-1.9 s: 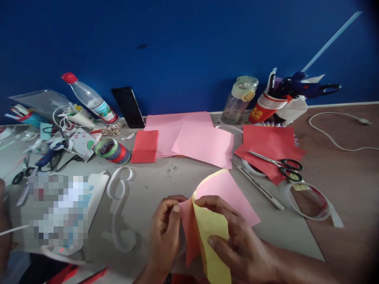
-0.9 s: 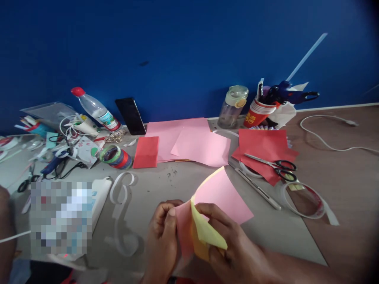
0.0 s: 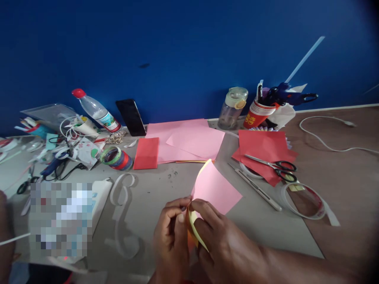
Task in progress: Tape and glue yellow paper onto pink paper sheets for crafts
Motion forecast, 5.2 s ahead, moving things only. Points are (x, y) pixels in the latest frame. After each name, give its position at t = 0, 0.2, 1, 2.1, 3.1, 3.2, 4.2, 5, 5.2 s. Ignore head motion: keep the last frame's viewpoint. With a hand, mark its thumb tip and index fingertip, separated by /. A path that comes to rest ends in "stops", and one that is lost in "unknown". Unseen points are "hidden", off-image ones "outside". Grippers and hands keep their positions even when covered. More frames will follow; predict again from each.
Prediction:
pink paper sheet with yellow edge: (214, 191) (213, 190) (211, 186) (252, 228) (232, 205) (233, 206) (231, 209) (237, 216) (239, 217)
yellow paper piece: (197, 229) (196, 228) (189, 225) (195, 235) (198, 231) (198, 231) (198, 230) (206, 232) (207, 231)
utility knife: (256, 188) (256, 188) (256, 188) (256, 188) (256, 188) (252, 181) (234, 186) (211, 187) (214, 182)
left hand: (181, 212)/(187, 216) (182, 213)/(188, 216) (187, 248)/(176, 201) (183, 201)/(178, 195) (173, 205)/(173, 195) (174, 205)/(175, 195) (173, 220)/(178, 204) (181, 246)/(199, 232) (181, 235)/(197, 230)
right hand: (202, 244)/(185, 235) (200, 243)/(185, 237) (182, 250)/(179, 227) (208, 187)/(208, 188) (251, 190)/(242, 182) (261, 194)/(254, 183) (238, 199)/(235, 203) (222, 194)/(210, 190) (222, 194)/(216, 192)

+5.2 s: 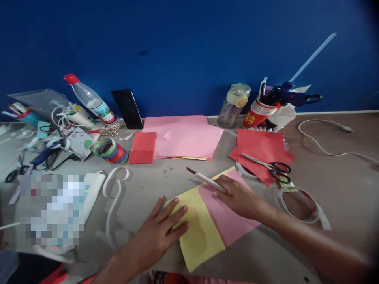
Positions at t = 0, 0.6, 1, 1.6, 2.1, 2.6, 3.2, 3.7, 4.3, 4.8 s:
pink paper sheet with yellow edge: (231, 215) (215, 222) (210, 216) (212, 220) (216, 223) (221, 223) (222, 225) (224, 228) (221, 236) (221, 237)
yellow paper piece: (199, 227) (174, 194) (179, 182) (183, 167) (184, 166) (183, 168) (185, 167) (189, 165) stops
utility knife: (208, 181) (209, 169) (193, 168) (204, 154) (197, 149) (193, 148) (192, 154) (196, 166) (191, 207) (190, 209)
left hand: (173, 230)/(189, 226) (159, 195)/(162, 199) (161, 189)/(160, 185) (188, 220)/(189, 206) (194, 228)/(192, 213) (193, 224)/(197, 197) (192, 224)/(199, 197) (194, 225)/(200, 197) (197, 229)/(201, 195) (195, 232)/(197, 193)
right hand: (216, 192)/(211, 190) (208, 186)/(200, 184) (193, 187)/(201, 187) (196, 172)/(205, 178) (197, 162)/(203, 167) (195, 161)/(198, 163) (200, 164)/(201, 148) (212, 176)/(203, 172) (210, 208)/(199, 201) (209, 210)/(203, 206)

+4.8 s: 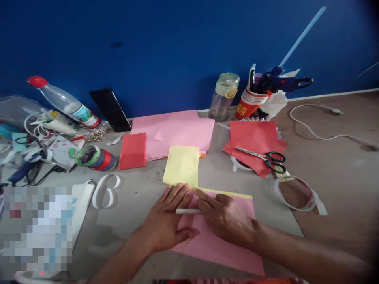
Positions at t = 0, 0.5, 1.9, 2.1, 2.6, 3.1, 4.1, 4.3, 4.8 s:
pink paper sheet with yellow edge: (219, 238) (217, 237) (213, 233) (215, 231) (222, 225) (226, 224) stops
yellow paper piece: (182, 166) (182, 166) (182, 166) (182, 166) (180, 166) (174, 171) (173, 181) (172, 186) (167, 171)
utility knife: (187, 211) (185, 209) (187, 211) (211, 176) (224, 194) (219, 197) (218, 191) (217, 194) (215, 199)
left hand: (194, 234)/(192, 194) (195, 234)/(194, 194) (166, 209)/(158, 184) (169, 194)/(167, 174) (199, 222)/(189, 183) (199, 223)/(189, 187) (183, 177)/(192, 180) (182, 179)/(187, 182) (187, 179)/(186, 185)
right hand: (206, 210)/(200, 206) (206, 208)/(197, 201) (209, 210)/(204, 210) (217, 196)/(211, 194) (237, 205)/(239, 221) (234, 203)/(218, 197) (234, 200)/(230, 205) (234, 202)/(229, 208) (233, 204)/(219, 202)

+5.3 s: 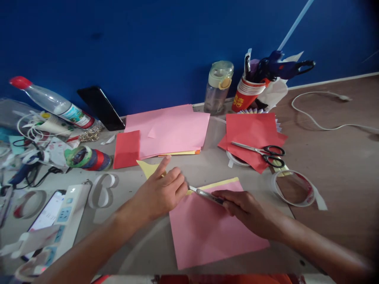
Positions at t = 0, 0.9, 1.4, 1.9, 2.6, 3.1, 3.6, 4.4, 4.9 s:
pink paper sheet with yellow edge: (214, 222) (222, 224) (222, 223) (221, 224) (219, 224) (219, 227) (217, 229) (219, 235) (220, 237)
yellow paper piece: (152, 170) (157, 212) (152, 210) (155, 201) (159, 192) (160, 191) (159, 191) (160, 190) (163, 191)
utility knife: (208, 195) (207, 198) (205, 200) (204, 203) (205, 202) (205, 205) (201, 208) (199, 212) (197, 211)
left hand: (177, 182)/(179, 187) (186, 228)/(191, 217) (183, 226)/(187, 216) (181, 208)/(185, 202) (197, 242)/(186, 202) (197, 247)/(187, 200) (197, 248)/(187, 201) (197, 250)/(187, 200) (193, 249)/(184, 208)

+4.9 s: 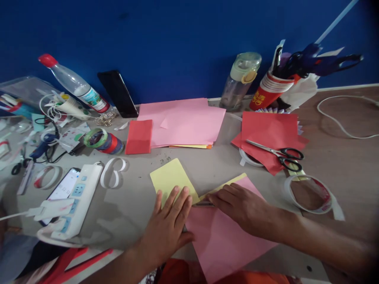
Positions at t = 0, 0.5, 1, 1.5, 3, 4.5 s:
pink paper sheet with yellow edge: (229, 229) (229, 228) (230, 231) (228, 231) (235, 220) (220, 211)
yellow paper piece: (172, 180) (173, 182) (173, 183) (173, 182) (179, 183) (162, 167)
utility knife: (204, 203) (205, 203) (202, 206) (196, 209) (221, 183) (202, 190)
left hand: (196, 237)/(191, 198) (194, 243)/(185, 200) (194, 242)/(185, 199) (194, 243)/(186, 198) (183, 223)/(186, 197) (169, 200)/(173, 185)
right hand: (225, 206)/(209, 198) (231, 205)/(209, 199) (228, 209)/(206, 202) (221, 213)/(203, 207) (236, 195)/(221, 188) (222, 199)/(206, 191)

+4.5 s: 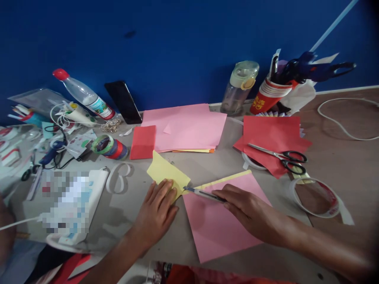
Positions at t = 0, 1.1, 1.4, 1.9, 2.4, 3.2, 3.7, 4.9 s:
pink paper sheet with yellow edge: (225, 215) (225, 213) (226, 215) (226, 213) (228, 209) (220, 202) (189, 216) (186, 223)
yellow paper piece: (168, 172) (171, 170) (169, 169) (150, 179) stops
utility knife: (206, 194) (205, 184) (207, 184) (207, 184) (215, 179) (242, 147) (240, 164) (244, 179)
left hand: (174, 205)/(178, 190) (169, 199)/(176, 192) (161, 198)/(169, 192) (171, 217)/(171, 196) (185, 186)/(180, 194) (185, 172)/(187, 174) (156, 166)/(159, 170) (208, 186)/(209, 187)
right hand: (226, 203)/(211, 195) (229, 195)/(210, 188) (229, 195)/(210, 189) (225, 192)/(209, 184) (226, 187)/(214, 180) (238, 170)/(231, 164) (245, 174)/(232, 167) (304, 169)/(282, 155)

